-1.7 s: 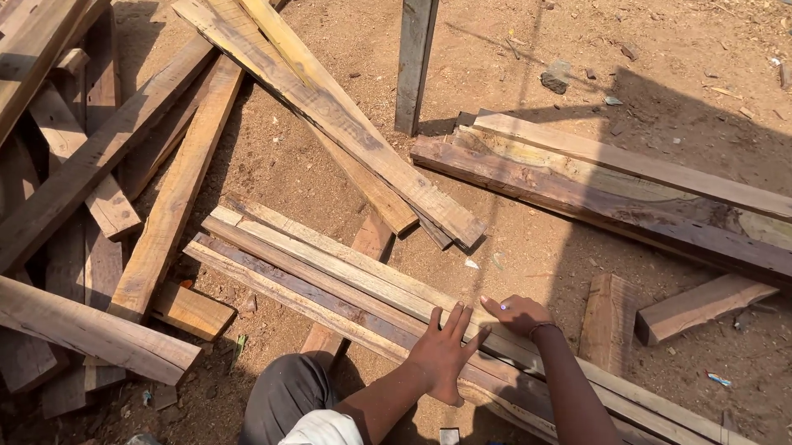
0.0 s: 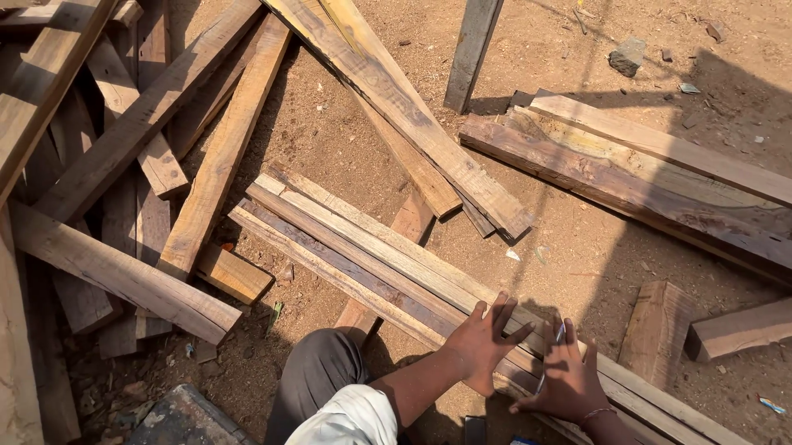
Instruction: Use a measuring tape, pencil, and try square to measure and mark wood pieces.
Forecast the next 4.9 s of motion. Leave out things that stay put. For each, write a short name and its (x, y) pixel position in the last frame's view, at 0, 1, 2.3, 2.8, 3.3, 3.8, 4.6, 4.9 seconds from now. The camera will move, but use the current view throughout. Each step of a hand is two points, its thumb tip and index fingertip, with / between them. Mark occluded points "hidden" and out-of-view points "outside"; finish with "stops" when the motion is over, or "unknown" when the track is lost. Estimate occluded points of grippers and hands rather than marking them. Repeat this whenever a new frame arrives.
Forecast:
dark reddish-brown wooden plank: (643, 208) (643, 208) (688, 283) (573, 374) (579, 385) outside (469, 402) (477, 396)
pale purple pen: (552, 354) (565, 352) (700, 301) (507, 357) (630, 366) (629, 440) outside outside
left hand: (484, 396)/(531, 324) (489, 393)/(532, 320) (506, 423)/(531, 353) (409, 343)/(399, 310) unknown
right hand: (512, 404)/(544, 315) (539, 389)/(575, 311) (699, 300)/(699, 273) (502, 363)/(507, 332) (631, 370)/(618, 360) (621, 434)/(619, 416) outside outside

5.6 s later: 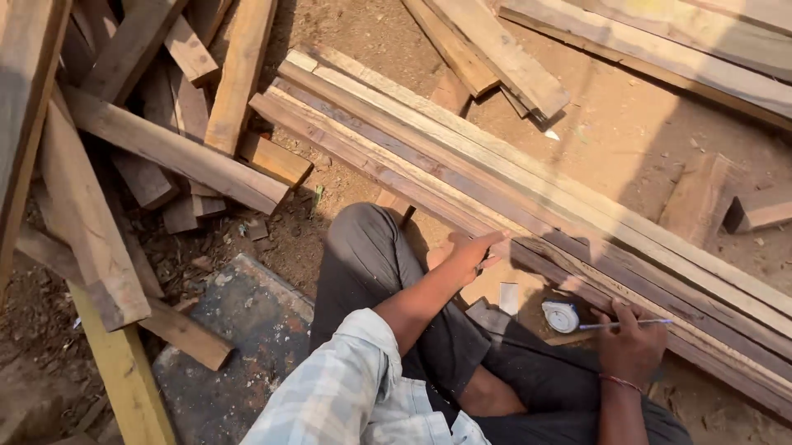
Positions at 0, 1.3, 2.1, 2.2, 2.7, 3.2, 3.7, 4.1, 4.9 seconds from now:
dark reddish-brown wooden plank: (520, 256) (483, 250) (477, 254) (477, 254) (474, 252) (475, 248) (473, 240) (499, 240) (503, 254)
pale purple pen: (625, 324) outside outside outside outside outside outside (750, 354) (760, 346)
left hand: (503, 235)/(472, 234) (494, 236)/(488, 235) (489, 234)/(484, 235) (492, 234)/(486, 236) (493, 236)/(487, 233) (493, 231)/(488, 232) (507, 226)/(498, 225) (559, 254)/(542, 198) (567, 264)/(575, 242)
right hand: (600, 320)/(613, 308) outside outside outside outside outside outside (749, 330)/(771, 327) (739, 338)/(754, 325)

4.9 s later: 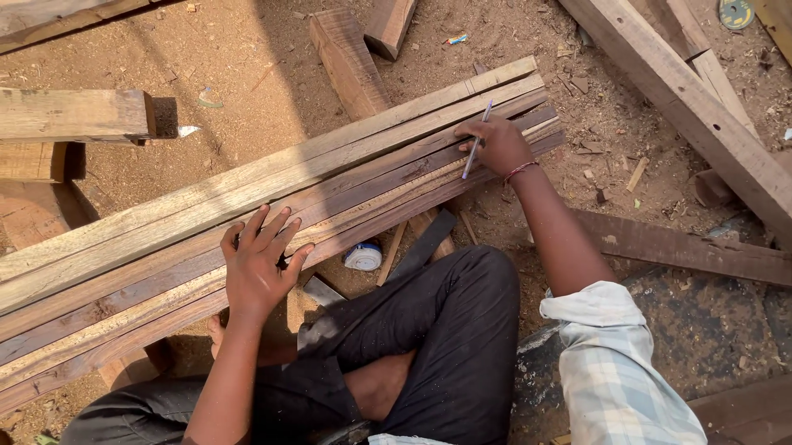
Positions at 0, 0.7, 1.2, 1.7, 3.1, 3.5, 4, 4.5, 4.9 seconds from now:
pale purple pen: (476, 140) (473, 132) (459, 187) (442, 221) (471, 270) (507, 265) (569, 214) (586, 151) (576, 147)
metal try square: (418, 252) (418, 252) (418, 252) (418, 252) (450, 402) (447, 147) (518, 125) (551, 81) (535, 78)
left hand: (311, 247)/(297, 223) (285, 219)/(265, 193) (312, 268)/(310, 243) (306, 321)/(331, 301) (315, 428)/(315, 388) (372, 121)/(342, 141) (515, 104)/(475, 87) (507, 179)/(471, 95) (499, 179)/(470, 93)
right hand: (464, 147)/(461, 129) (466, 147)/(456, 119) (438, 185)/(448, 160) (424, 218)/(431, 203) (429, 328)/(429, 247) (473, 260)/(493, 229) (572, 197)/(574, 183) (588, 130)/(588, 140) (571, 128)/(574, 138)

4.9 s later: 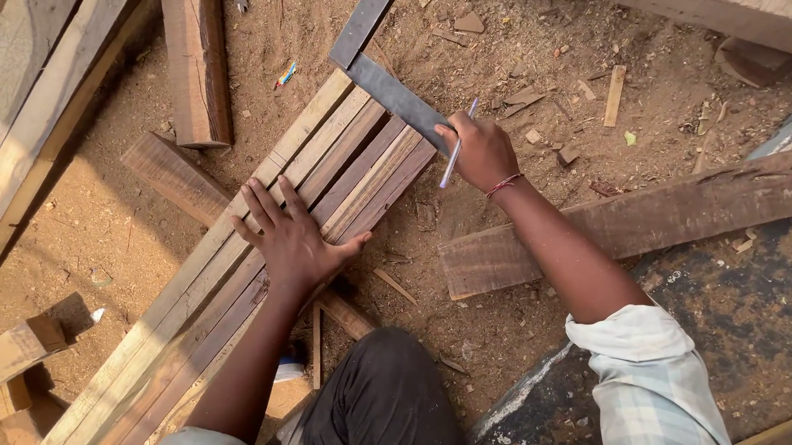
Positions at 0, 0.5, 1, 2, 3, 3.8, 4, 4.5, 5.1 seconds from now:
pale purple pen: (459, 143) (468, 146) (471, 150) (479, 149) (469, 157) (470, 160) (472, 160) (482, 153) (453, 285)
metal try square: (377, 84) (384, 87) (394, 84) (397, 86) (390, 92) (390, 93) (392, 94) (404, 90) (371, 152)
left hand: (367, 239)/(275, 176) (369, 244)/(278, 179) (374, 244)/(281, 179) (375, 251)/(283, 182) (371, 254)/(282, 184) (372, 254)/(286, 187) (373, 253)/(286, 186) (381, 254)/(292, 185) (316, 263)/(169, 236)
right hand: (438, 127)/(455, 132) (445, 129)/(456, 136) (449, 134)/(460, 138) (452, 131)/(463, 137) (447, 141)/(458, 147) (447, 142)/(457, 148) (448, 143)/(459, 150) (455, 137)/(464, 145) (436, 290)/(415, 292)

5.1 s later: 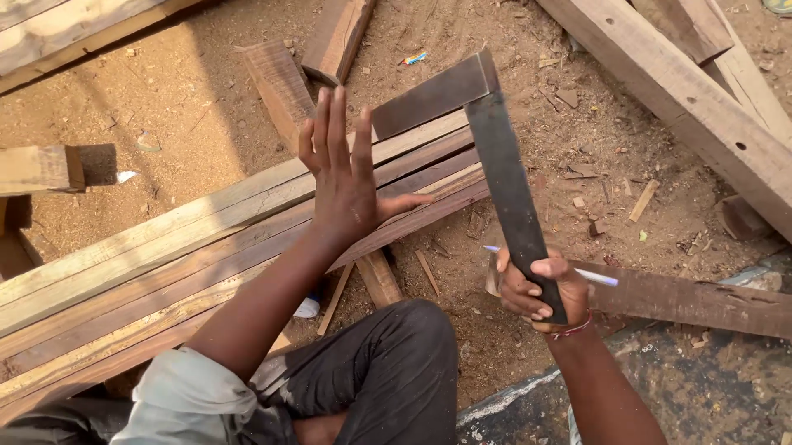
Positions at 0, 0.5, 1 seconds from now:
pale purple pen: (551, 266) (455, 243) (452, 246)
metal try square: (495, 142) (400, 152) (402, 157)
left hand: (432, 205)/(369, 120) (378, 138)/(368, 87) (395, 163)/(374, 92)
right hand: (536, 264)/(506, 263) (435, 227)/(438, 223) (438, 225)/(447, 222)

